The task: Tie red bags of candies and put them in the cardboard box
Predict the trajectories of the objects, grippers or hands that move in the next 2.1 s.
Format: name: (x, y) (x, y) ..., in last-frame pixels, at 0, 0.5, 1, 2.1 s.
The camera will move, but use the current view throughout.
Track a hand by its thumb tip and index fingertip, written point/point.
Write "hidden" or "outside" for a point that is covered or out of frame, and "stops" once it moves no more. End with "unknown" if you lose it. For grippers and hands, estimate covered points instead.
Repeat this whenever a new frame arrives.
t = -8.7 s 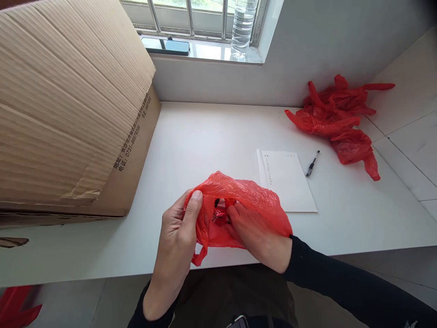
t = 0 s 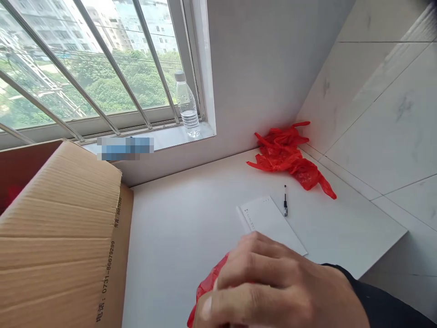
red plastic bag of candies: (208, 290) (241, 263) (240, 279) (238, 288)
right hand: outside/(216, 313) (249, 305)/(242, 290) unknown

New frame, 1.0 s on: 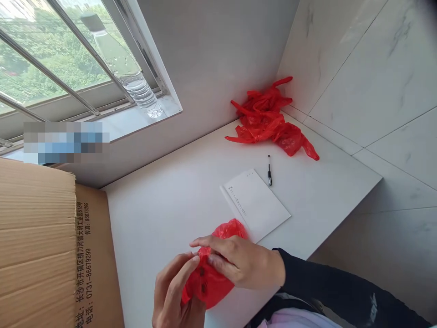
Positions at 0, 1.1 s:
left hand: (195, 273)/(199, 262) (216, 304)/(221, 281)

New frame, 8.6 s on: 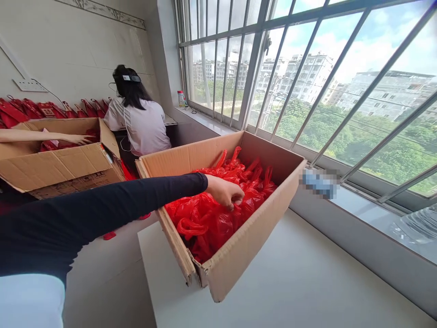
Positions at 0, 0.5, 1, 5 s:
red plastic bag of candies: (224, 215) (265, 167) outside hidden
left hand: (239, 212)/(237, 208) (282, 136)/(266, 136) outside outside

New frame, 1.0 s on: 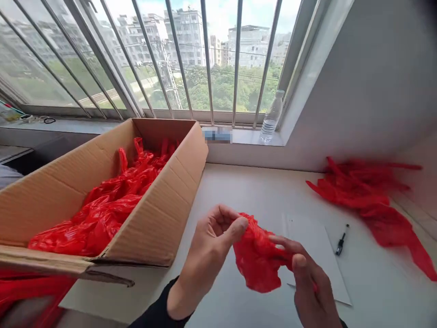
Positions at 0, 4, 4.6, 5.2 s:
red plastic bag: (336, 193) (336, 193) (311, 200) (278, 239)
left hand: (245, 217)/(238, 220) (280, 279)/(305, 279) (253, 252)/(258, 239) (277, 256)/(278, 258)
right hand: (291, 257)/(270, 238) (341, 212)/(348, 207) (330, 196)/(328, 196) (286, 250)/(280, 251)

